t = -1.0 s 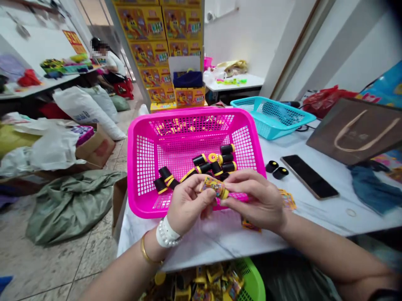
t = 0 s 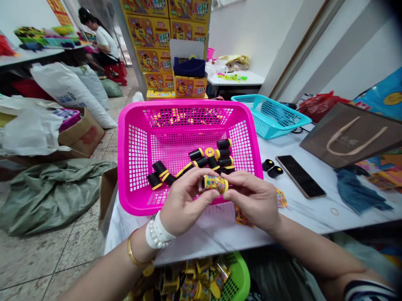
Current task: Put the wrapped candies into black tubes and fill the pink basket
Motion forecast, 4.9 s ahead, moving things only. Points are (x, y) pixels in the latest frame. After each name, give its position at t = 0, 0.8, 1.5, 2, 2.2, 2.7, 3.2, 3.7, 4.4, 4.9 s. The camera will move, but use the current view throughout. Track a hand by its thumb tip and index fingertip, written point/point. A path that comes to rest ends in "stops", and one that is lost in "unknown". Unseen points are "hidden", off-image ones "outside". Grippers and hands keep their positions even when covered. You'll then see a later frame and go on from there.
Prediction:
black tube with yellow printed sleeve: (215, 183) (216, 192) (220, 188) (216, 186) (217, 185) (220, 194) (233, 231) outside outside outside
left hand: (219, 192)/(220, 178) (219, 195)/(224, 186) (221, 199)/(226, 182) (222, 195)/(218, 182) (212, 186)/(214, 178) (223, 205)/(227, 187) (234, 245)/(225, 202) outside outside outside
right hand: (223, 195)/(223, 178) (224, 202)/(222, 184) (228, 196)/(222, 182) (226, 197)/(227, 180) (228, 196)/(229, 179) (230, 207)/(230, 189) (248, 247)/(244, 216) outside outside outside/(207, 291)

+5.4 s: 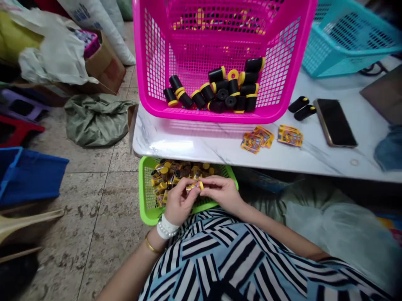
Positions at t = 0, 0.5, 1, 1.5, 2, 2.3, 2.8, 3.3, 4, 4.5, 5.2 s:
black tube with yellow cap: (177, 85) (177, 85) (177, 85) (177, 85) (177, 85) (177, 85) (177, 85) (177, 85) (177, 85) (179, 85) (188, 171)
yellow printed wrapper sleeve: hidden hidden (251, 137) (212, 160) (204, 161) (200, 161) (195, 167) (181, 177) (164, 187) (158, 177) (175, 175)
left hand: (200, 188)/(198, 185) (185, 190)/(180, 183) (202, 172)/(201, 165) (212, 163)/(213, 166) (192, 169)/(194, 166) (193, 168)/(194, 163) (189, 174)/(187, 172) (167, 185)/(168, 176) (157, 185)/(167, 183) (151, 179)/(158, 176) (170, 172)/(174, 173)
right hand: (201, 193)/(200, 183) (226, 185)/(221, 172) (251, 144)/(249, 143) (216, 158)/(209, 153) (209, 158)/(212, 174) (204, 163)/(210, 179) (198, 171)/(202, 182) (190, 178)/(198, 189) (163, 103)/(179, 116) (170, 100)/(170, 91) (188, 178)/(178, 169)

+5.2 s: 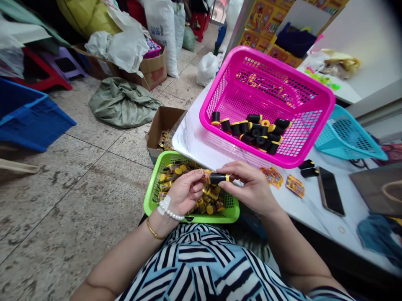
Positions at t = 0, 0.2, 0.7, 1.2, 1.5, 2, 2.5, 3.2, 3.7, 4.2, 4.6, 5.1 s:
black tube with yellow cap: (219, 178) (217, 180) (212, 181) (217, 179) (216, 183) (217, 189) (208, 192) (205, 189) (206, 193) (206, 194) (207, 193) (212, 189)
yellow printed wrapper sleeve: (207, 176) (206, 178) (202, 180) (205, 178) (207, 182) (207, 185) (201, 188) (205, 188) (205, 191) (205, 191) (208, 191) (215, 188)
left hand: (205, 172)/(204, 175) (205, 173)/(203, 177) (202, 173)/(198, 182) (204, 173)/(203, 177) (206, 175)/(204, 181) (208, 190)/(206, 174) (211, 191)/(210, 190) (213, 193)/(211, 185) (210, 192)/(208, 189) (210, 197)/(210, 187) (212, 198)/(215, 190) (215, 193)/(216, 186)
right hand: (222, 183)/(218, 172) (220, 184)/(213, 174) (215, 184)/(209, 171) (222, 184)/(221, 174) (218, 187)/(217, 179) (217, 194)/(220, 184) (211, 200)/(212, 181) (215, 196)/(214, 188) (215, 200)/(213, 190) (216, 200)/(214, 190) (214, 196)/(214, 187) (221, 197)/(222, 186)

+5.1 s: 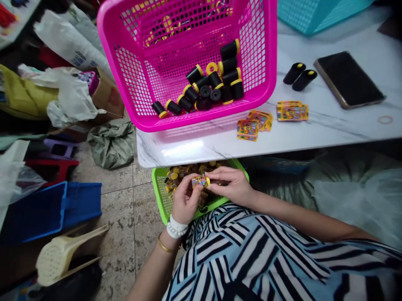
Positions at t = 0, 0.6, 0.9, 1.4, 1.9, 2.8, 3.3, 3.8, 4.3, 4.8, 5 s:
black tube with yellow cap: (201, 181) (209, 184) (204, 188) (205, 192) (203, 197) hidden hidden hidden hidden hidden hidden
yellow printed wrapper sleeve: (199, 181) (207, 184) (203, 188) (203, 193) (201, 197) hidden hidden hidden hidden hidden hidden
yellow printed wrapper sleeve: hidden hidden hidden hidden hidden (215, 151) (203, 175) (191, 151) (199, 178) (202, 179) (201, 181)
yellow printed wrapper sleeve: hidden hidden hidden hidden hidden (218, 151) (211, 180) (212, 147) stops
left hand: (202, 186)/(201, 177) (208, 183)/(207, 183) (201, 186)/(205, 185) (209, 195)/(209, 188) (197, 185)/(205, 195) (212, 166)/(209, 158) (204, 172)/(206, 186) (186, 147)/(188, 162) (183, 191)/(192, 193) (187, 194)/(199, 190) (186, 196)/(198, 191)
right hand: (209, 186)/(204, 176) (213, 188)/(209, 181) (211, 191)/(205, 182) (210, 196)/(209, 189) (202, 206)/(198, 195) (228, 158)/(223, 156) (206, 171)/(215, 180) (215, 138)/(220, 128) (203, 162)/(213, 176) (203, 165)/(212, 177) (202, 167)/(212, 179)

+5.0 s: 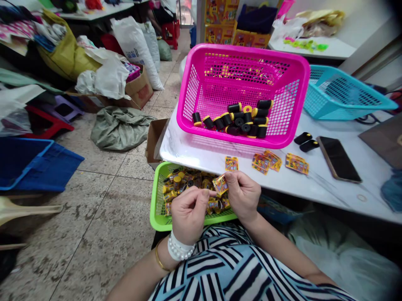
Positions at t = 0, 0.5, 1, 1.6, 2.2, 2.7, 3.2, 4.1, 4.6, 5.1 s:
black tube with yellow cap: (209, 122) (209, 122) (209, 122) (204, 119) (212, 176) (211, 181) (200, 192) (206, 196) (204, 196) (208, 205)
yellow printed wrapper sleeve: (221, 185) (205, 187) (192, 185) (189, 190) (200, 181) (200, 183) (193, 192) (204, 196) (202, 196) (205, 205)
left hand: (207, 192)/(216, 193) (205, 186)/(204, 195) (192, 184)/(191, 189) (191, 188)/(190, 190) (197, 179)/(199, 180) (197, 177)/(197, 183) (200, 194)/(200, 187) (211, 202)/(212, 191) (204, 197)/(205, 191) (205, 193)/(206, 210)
right hand: (226, 173)/(227, 188) (211, 187)/(212, 191) (200, 188)/(199, 194) (201, 124)/(205, 117) (212, 183)/(212, 172) (210, 186)/(210, 176) (204, 203)/(202, 186) (214, 204)/(213, 196) (211, 204)/(211, 196) (210, 208)/(206, 194)

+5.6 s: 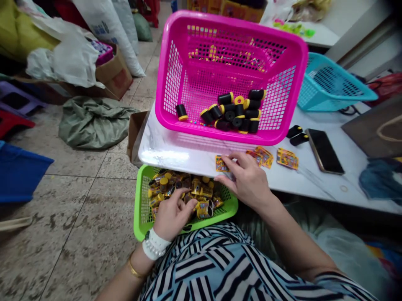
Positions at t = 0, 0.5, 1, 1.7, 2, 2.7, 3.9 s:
yellow printed wrapper sleeve: (222, 164) (220, 165) (206, 188) (200, 196) (198, 204) (197, 204) (199, 190)
left hand: (196, 201)/(191, 192) (208, 189)/(207, 194) (200, 187)/(199, 191) (194, 193)/(190, 182) (198, 198)/(196, 200) (183, 204)/(185, 203) (183, 197)/(187, 191)
right hand: (218, 179)/(220, 162) (221, 163)/(222, 161) (213, 186)/(216, 163) (199, 204)/(203, 217) (200, 200)/(204, 206) (203, 192)/(206, 201) (209, 187)/(210, 195)

